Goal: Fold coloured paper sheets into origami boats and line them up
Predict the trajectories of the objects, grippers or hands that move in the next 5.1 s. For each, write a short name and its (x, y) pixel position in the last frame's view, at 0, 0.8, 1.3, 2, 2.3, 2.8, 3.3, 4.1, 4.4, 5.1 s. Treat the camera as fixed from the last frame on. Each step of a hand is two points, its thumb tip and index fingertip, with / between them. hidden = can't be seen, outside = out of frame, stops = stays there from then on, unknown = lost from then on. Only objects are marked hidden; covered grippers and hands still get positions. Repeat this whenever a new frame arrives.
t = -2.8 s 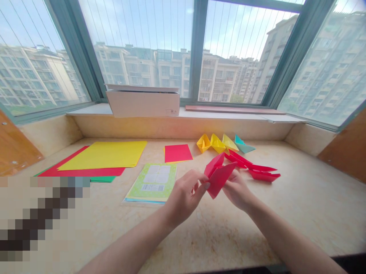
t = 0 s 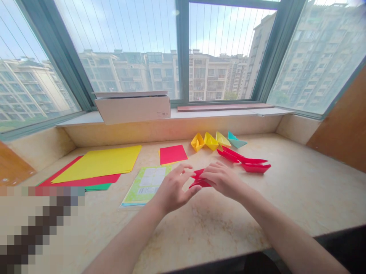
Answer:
red origami boat: (200, 179) (196, 183) (201, 169) (220, 157) stops
red square paper sheet: (173, 155) (173, 155) (173, 155) (173, 155) (173, 155) (173, 155) (173, 155) (175, 155) (172, 152) (192, 156)
left hand: (197, 186)/(198, 177) (188, 181)/(191, 184) (186, 174)/(189, 170) (189, 177)/(192, 179) (189, 177)/(191, 180) (184, 175)/(187, 172) (168, 161)/(167, 160) (170, 164)/(167, 165) (166, 161)/(165, 160) (183, 170)/(185, 171)
right hand: (202, 182)/(199, 182) (202, 180)/(202, 185) (212, 169)/(210, 173) (247, 150)/(243, 150) (250, 159)/(247, 159) (240, 153)/(238, 149) (220, 161)/(217, 166) (210, 161)/(208, 164) (210, 161)/(208, 165) (211, 156)/(202, 172)

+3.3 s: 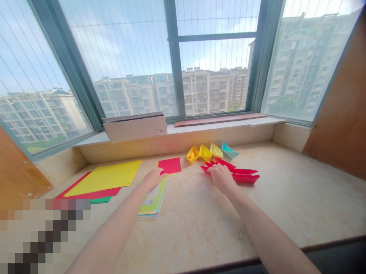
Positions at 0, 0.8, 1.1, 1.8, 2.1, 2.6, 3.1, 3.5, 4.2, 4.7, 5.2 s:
red square paper sheet: (170, 165) (171, 168) (168, 165) (181, 169) (200, 186) (190, 178) (186, 179) (184, 188) (185, 188) (186, 191) (186, 183)
left hand: (165, 174)/(164, 173) (167, 177)/(164, 178) (163, 174)/(162, 173) (174, 183)/(176, 183) (189, 203)/(191, 204) (173, 177)/(179, 173) (176, 177)/(182, 182) (172, 174)/(177, 183) (177, 181)/(180, 180) (180, 182)/(182, 183) (179, 182)/(176, 177)
right hand: (212, 173)/(210, 177) (200, 173)/(199, 176) (200, 174)/(199, 177) (200, 168)/(193, 184) (201, 170)/(197, 180) (202, 170)/(199, 166) (196, 176)/(193, 171) (195, 184)/(190, 181) (198, 186)/(193, 182) (202, 187)/(192, 187) (197, 176)/(197, 165)

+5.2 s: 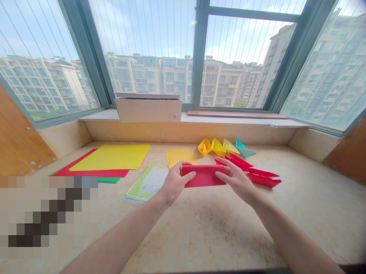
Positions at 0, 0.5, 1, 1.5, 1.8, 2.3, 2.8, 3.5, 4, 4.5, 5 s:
red square paper sheet: (205, 176) (208, 189) (207, 178) (210, 183) (210, 181) (211, 189) (209, 197) (208, 196) (209, 197) (209, 196) (213, 188)
left hand: (198, 173)/(193, 167) (207, 185)/(214, 197) (206, 176)/(211, 177) (207, 177)/(211, 179) (209, 179)/(211, 178) (210, 181)/(209, 182) (205, 177)/(208, 176) (204, 174)/(207, 177) (201, 173)/(203, 183) (202, 174)/(204, 184) (211, 186)/(211, 195)
right hand: (217, 170)/(215, 158) (217, 179)/(212, 161) (212, 176)/(207, 166) (211, 179)/(208, 175) (213, 174)/(207, 172) (213, 174)/(207, 175) (210, 180)/(204, 182) (211, 178)/(207, 181) (211, 178)/(211, 185) (211, 177)/(212, 184) (218, 169)/(225, 180)

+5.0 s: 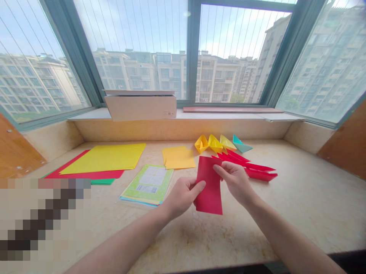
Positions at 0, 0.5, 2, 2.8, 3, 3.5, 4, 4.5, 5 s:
red square paper sheet: (210, 186) (213, 177) (211, 190) (209, 183) (210, 182) (209, 191) (209, 192) (205, 189) (203, 194)
left hand: (207, 184)/(208, 193) (209, 184)/(209, 200) (201, 178)/(201, 173) (203, 175)/(206, 176) (203, 176)/(206, 176) (203, 176)/(204, 182) (199, 174)/(204, 187) (201, 175)/(203, 184) (203, 179)/(201, 187)
right hand: (214, 166)/(222, 176) (219, 161)/(223, 171) (214, 181)/(211, 187) (211, 180)/(203, 173) (211, 180)/(204, 174) (210, 186)/(200, 180) (214, 183)/(201, 179) (213, 176)/(203, 175) (204, 180)/(204, 189)

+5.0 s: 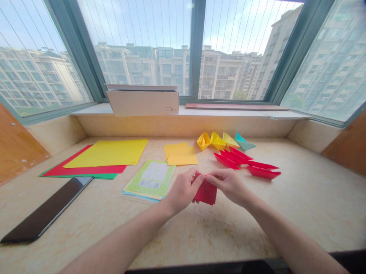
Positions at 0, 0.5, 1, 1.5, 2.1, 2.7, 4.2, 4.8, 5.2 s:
red square paper sheet: (206, 190) (206, 180) (205, 173) (205, 174) (210, 190) (214, 197) (210, 174) (204, 166) (205, 176)
left hand: (206, 175)/(203, 183) (207, 174)/(205, 181) (203, 171)/(204, 185) (204, 173)/(206, 185) (212, 190)/(205, 201) (214, 199)/(207, 206) (202, 173)/(203, 166) (194, 166)/(194, 162) (195, 168)/(200, 171)
right hand: (206, 176)/(207, 186) (210, 172)/(208, 178) (209, 177)/(211, 187) (209, 182)/(212, 196) (211, 176)/(209, 186) (211, 178)/(211, 190) (219, 162)/(206, 156) (214, 162)/(214, 159) (214, 167)/(212, 164)

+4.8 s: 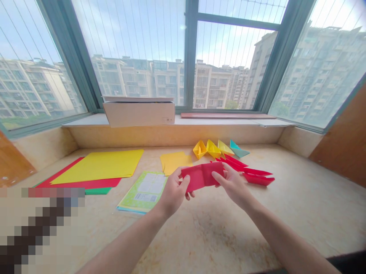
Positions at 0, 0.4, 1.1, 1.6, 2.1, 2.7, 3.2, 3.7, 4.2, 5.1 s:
red square paper sheet: (202, 176) (203, 186) (203, 203) (204, 204) (212, 198) (206, 196) (201, 182) (205, 187) (201, 186) (204, 182)
left hand: (192, 176)/(192, 172) (193, 178)/(198, 181) (202, 188)/(205, 184) (204, 185)/(204, 194) (203, 184)/(204, 195) (203, 182)/(205, 190) (195, 173)/(197, 173) (198, 176)/(200, 182) (201, 187)/(192, 165) (198, 179)/(201, 178)
right hand: (212, 172)/(211, 168) (212, 177)/(210, 173) (211, 189)/(207, 190) (211, 186)/(207, 177) (211, 182)/(207, 174) (213, 178)/(209, 164) (212, 175)/(204, 180) (213, 177)/(203, 183) (208, 181)/(204, 183) (215, 170)/(214, 171)

